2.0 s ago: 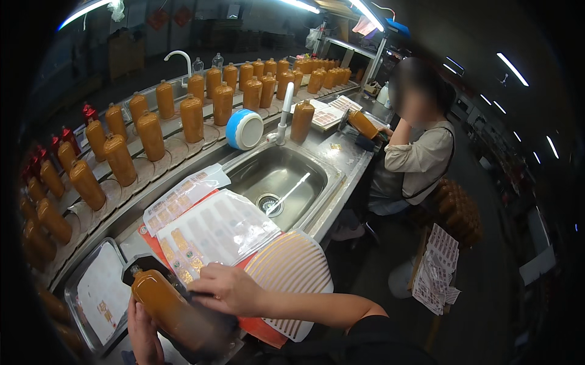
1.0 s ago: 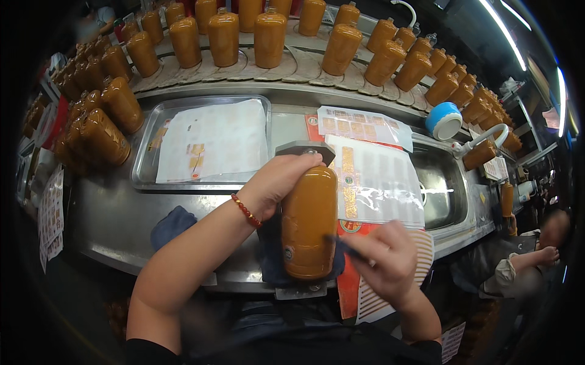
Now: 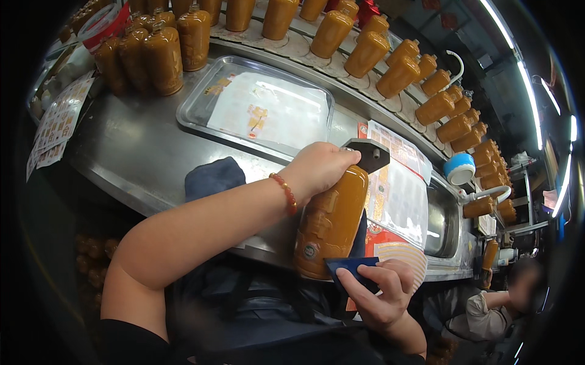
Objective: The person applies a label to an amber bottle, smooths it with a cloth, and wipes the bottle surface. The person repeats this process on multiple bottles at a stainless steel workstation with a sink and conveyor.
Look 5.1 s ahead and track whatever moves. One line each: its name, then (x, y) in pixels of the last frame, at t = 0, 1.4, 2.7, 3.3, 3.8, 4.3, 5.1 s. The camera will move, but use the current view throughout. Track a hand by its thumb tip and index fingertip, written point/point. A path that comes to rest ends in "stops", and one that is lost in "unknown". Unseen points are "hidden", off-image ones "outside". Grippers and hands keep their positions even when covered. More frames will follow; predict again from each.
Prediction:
amber bottle: (332, 222) (347, 229) (52, 226) (82, 298) (92, 291) hidden hidden
amber bottle: hidden hidden hidden hidden (398, 63) (398, 63) (435, 103)
blue squeegee card: (352, 272) (358, 283) (427, 227) (417, 230) (408, 232) (435, 130) (446, 120)
left hand: (358, 154)/(355, 170) (371, 167)/(362, 181) unknown
right hand: (351, 290)/(342, 273) (367, 297)/(354, 281) (423, 230)/(424, 218) (431, 218)/(433, 206) (406, 225)/(416, 191) (438, 102)/(429, 113) (456, 97)/(458, 100)

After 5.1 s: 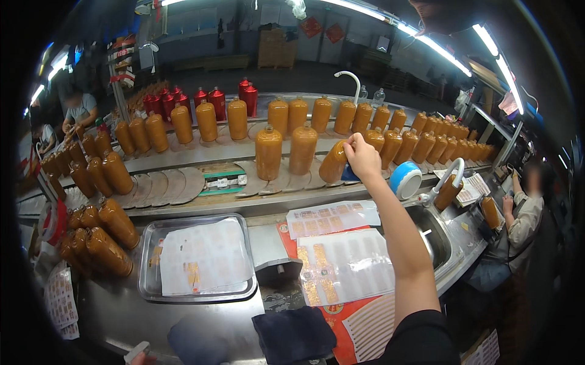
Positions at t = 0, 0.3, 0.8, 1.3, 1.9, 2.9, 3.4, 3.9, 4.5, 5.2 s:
amber bottle: (335, 161) (347, 275) (288, 326) (281, 315) (279, 311) (298, 313) stops
blue squeegee card: (350, 172) (407, 275) (342, 333) (320, 331) (442, 336) (444, 350) (443, 351) (438, 352) (436, 354) (428, 353)
sheet of curved gold strips: (373, 327) (373, 327) (373, 327) (373, 327) (373, 327) (400, 330) (400, 331) (397, 332) (394, 332) (392, 328)
left hand: outside/(142, 347) outside/(256, 313) (293, 325)/(278, 295) (279, 309)/(271, 288) (243, 324)/(240, 302) (237, 344)/(240, 322) (237, 347)/(239, 327) (229, 346)/(233, 327) unknown
right hand: (345, 144)/(351, 143) (360, 236)/(364, 229) (302, 311)/(296, 294) (292, 305)/(291, 280) (434, 319)/(427, 321) (435, 334)/(432, 335) (437, 334)/(434, 334) (439, 330)/(438, 331) (434, 333)/(433, 332) (433, 338)/(427, 341)

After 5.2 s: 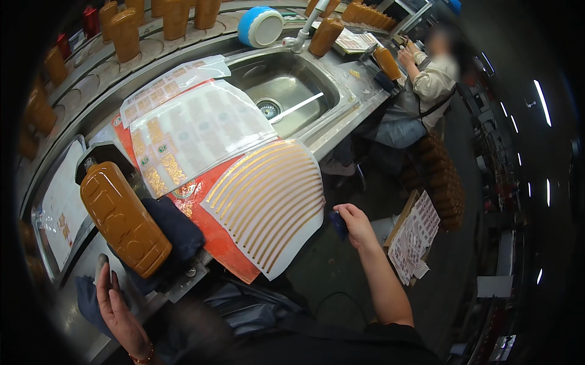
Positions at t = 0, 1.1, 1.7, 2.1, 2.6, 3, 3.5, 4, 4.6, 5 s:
blue squeegee card: (339, 224) (346, 232) (339, 259) (331, 309) (284, 233) (263, 246) (238, 260) (215, 273) (216, 274) (217, 289)
thin gold decal strip: hidden hidden (298, 240) (270, 294) (185, 273) (181, 280) (184, 283) (171, 270) stops
left hand: (107, 290)/(102, 266) (108, 295)/(102, 271) (198, 319)/(177, 279) (256, 316)/(257, 280) (189, 296)/(185, 284) (176, 294)/(171, 283) (192, 305)/(189, 287) (159, 281)/(157, 277) (170, 280)/(116, 248) (173, 277)/(135, 244)
right hand: (339, 205)/(333, 208) (336, 199)/(324, 208) (316, 245)/(316, 243) (311, 303)/(304, 293) (255, 212)/(247, 195) (197, 288)/(185, 275) (201, 298)/(176, 273) (180, 263)/(188, 256) (182, 260)/(190, 253) (193, 274)/(192, 270)

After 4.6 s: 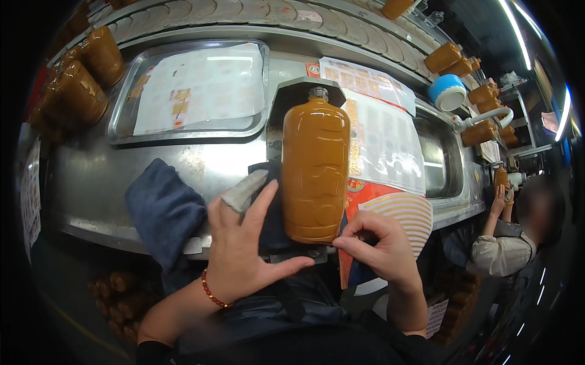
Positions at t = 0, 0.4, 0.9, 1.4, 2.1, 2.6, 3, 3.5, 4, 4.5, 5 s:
blue squeegee card: (361, 273) (368, 288) (364, 280) (361, 273) (363, 273) (365, 275) (366, 278) (365, 275) (362, 275) (360, 274) (357, 274)
thin gold decal strip: (315, 243) (329, 245) (324, 249) (323, 241) (323, 242) (323, 242) (328, 242) (329, 242) (333, 262) (334, 266) (321, 245)
left hand: (297, 249)/(274, 186) (310, 250)/(323, 206) (303, 255)/(301, 247) (300, 242)/(292, 236) (301, 244)/(277, 208) (298, 239)/(275, 199) (305, 245)/(275, 184) (308, 242)/(278, 182) (321, 269)/(327, 250) (320, 272)/(322, 260) (300, 252)/(297, 245)
right hand: (334, 244)/(343, 241) (348, 264)/(351, 260) (340, 256)/(345, 251) (339, 243)/(344, 241) (344, 242)/(348, 242) (345, 246)/(349, 245) (347, 249)/(353, 248) (349, 243)/(352, 243) (340, 273)/(345, 267) (340, 273)/(345, 267) (337, 245)/(342, 244)

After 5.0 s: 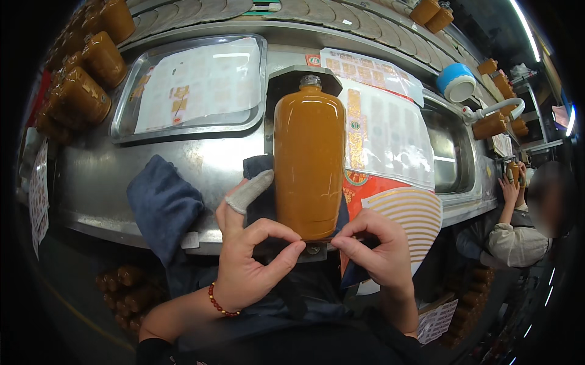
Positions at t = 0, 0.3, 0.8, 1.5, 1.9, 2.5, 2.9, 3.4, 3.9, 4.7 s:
thin gold decal strip: (317, 242) (317, 240) (318, 239) (313, 239) (317, 239) (329, 239) (328, 239) (327, 239) (319, 241) (321, 241)
left hand: (296, 248)/(292, 240) (298, 245)/(290, 240) (298, 244)/(287, 239) (290, 242)/(279, 227) (292, 238)/(275, 216) (295, 261)/(309, 256) (317, 249)/(331, 227) (301, 229)/(308, 174) (301, 232)/(293, 171) (300, 233)/(282, 171)

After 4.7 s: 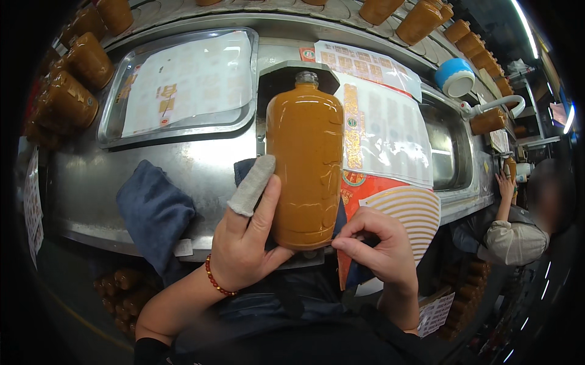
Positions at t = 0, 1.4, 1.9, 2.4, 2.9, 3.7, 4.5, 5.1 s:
left hand: (296, 238)/(276, 176) (304, 236)/(294, 180) (304, 244)/(279, 178) (308, 258)/(263, 176) (297, 246)/(269, 177) (289, 243)/(253, 175) (311, 239)/(311, 195) (298, 247)/(269, 180)

